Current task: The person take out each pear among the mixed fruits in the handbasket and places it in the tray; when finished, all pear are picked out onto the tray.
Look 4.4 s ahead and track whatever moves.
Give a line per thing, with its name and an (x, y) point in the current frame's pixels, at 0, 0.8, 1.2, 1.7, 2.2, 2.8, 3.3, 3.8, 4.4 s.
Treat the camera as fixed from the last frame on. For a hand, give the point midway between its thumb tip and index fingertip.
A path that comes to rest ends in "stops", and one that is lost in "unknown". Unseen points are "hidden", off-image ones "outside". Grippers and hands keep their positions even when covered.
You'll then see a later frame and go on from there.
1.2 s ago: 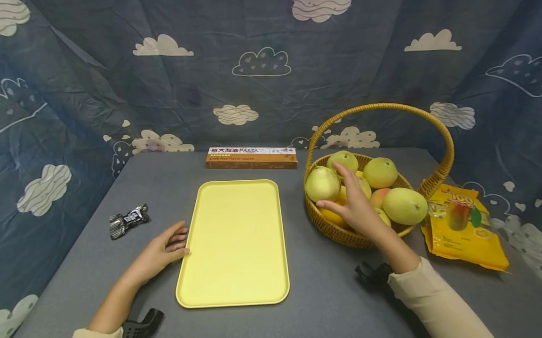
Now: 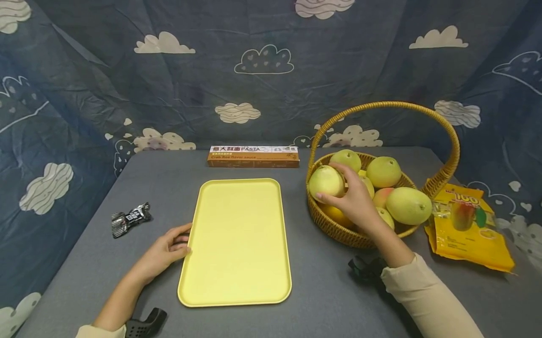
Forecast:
pale green pear: (327, 184) (261, 176) (237, 187) (229, 189) stops
right hand: (331, 178) (271, 173) (246, 182) (235, 185) (235, 182) (256, 184) (316, 201) (383, 198) (410, 199)

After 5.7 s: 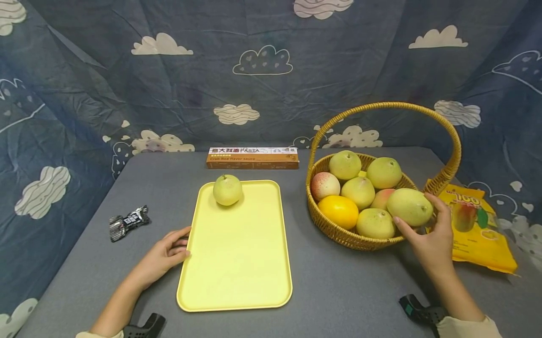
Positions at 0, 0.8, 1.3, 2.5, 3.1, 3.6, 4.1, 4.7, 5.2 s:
oblong pale green pear: (410, 207) (386, 220) (303, 213) (257, 189) stops
right hand: (416, 208) (392, 219) (311, 211) (263, 183) (262, 182) (276, 180) (330, 179) (349, 145) (350, 148)

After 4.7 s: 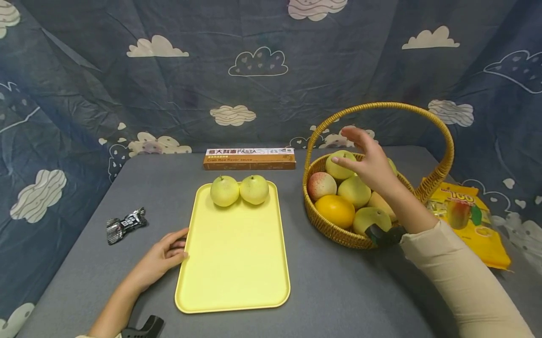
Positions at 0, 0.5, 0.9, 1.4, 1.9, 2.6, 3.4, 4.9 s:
pale green pear: (341, 164) (341, 164) (341, 164) (341, 165) (341, 163) (338, 175) (246, 204) (227, 216)
right hand: (344, 145) (346, 148) (345, 153) (344, 158) (345, 157) (341, 168) (250, 197) (244, 203)

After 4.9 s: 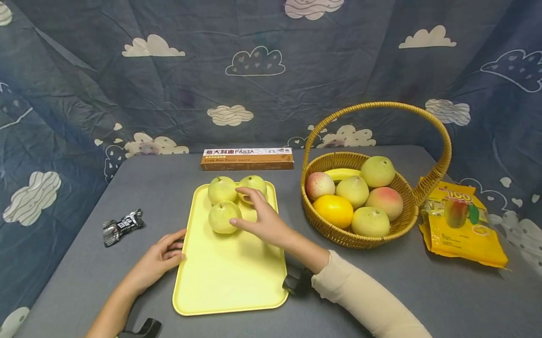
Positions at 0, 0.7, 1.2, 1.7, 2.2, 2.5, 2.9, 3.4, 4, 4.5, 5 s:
pale green pear: (378, 172) (378, 172) (378, 172) (378, 172) (377, 172) (377, 171) (378, 170) (372, 171) (293, 215) (265, 221) (258, 216)
right hand: (242, 204) (339, 185) (377, 163) (386, 162) (386, 162) (384, 163) (385, 162) (380, 165) (298, 208) (269, 215) (263, 211)

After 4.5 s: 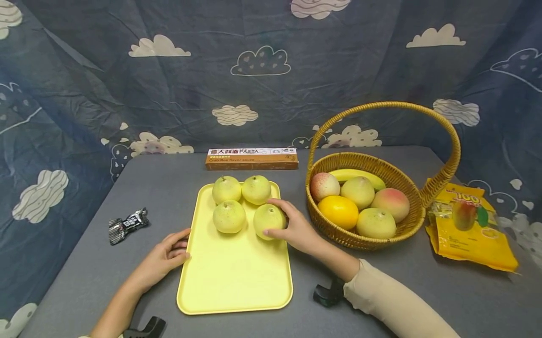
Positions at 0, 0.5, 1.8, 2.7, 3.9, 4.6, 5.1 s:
pale green pear: (376, 223) (376, 223) (376, 223) (376, 223) (375, 223) (378, 219) (359, 216)
right hand: (273, 215) (267, 211) (325, 204) (384, 206) (373, 217) (379, 213) (361, 212)

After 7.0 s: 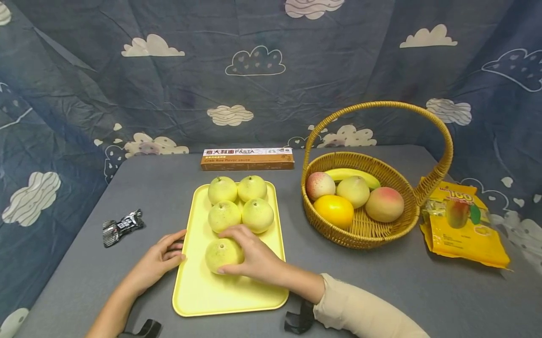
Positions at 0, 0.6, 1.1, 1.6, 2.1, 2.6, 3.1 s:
right hand: (227, 252) (238, 243) (307, 206) (352, 177) (360, 175) (362, 178) (362, 180)

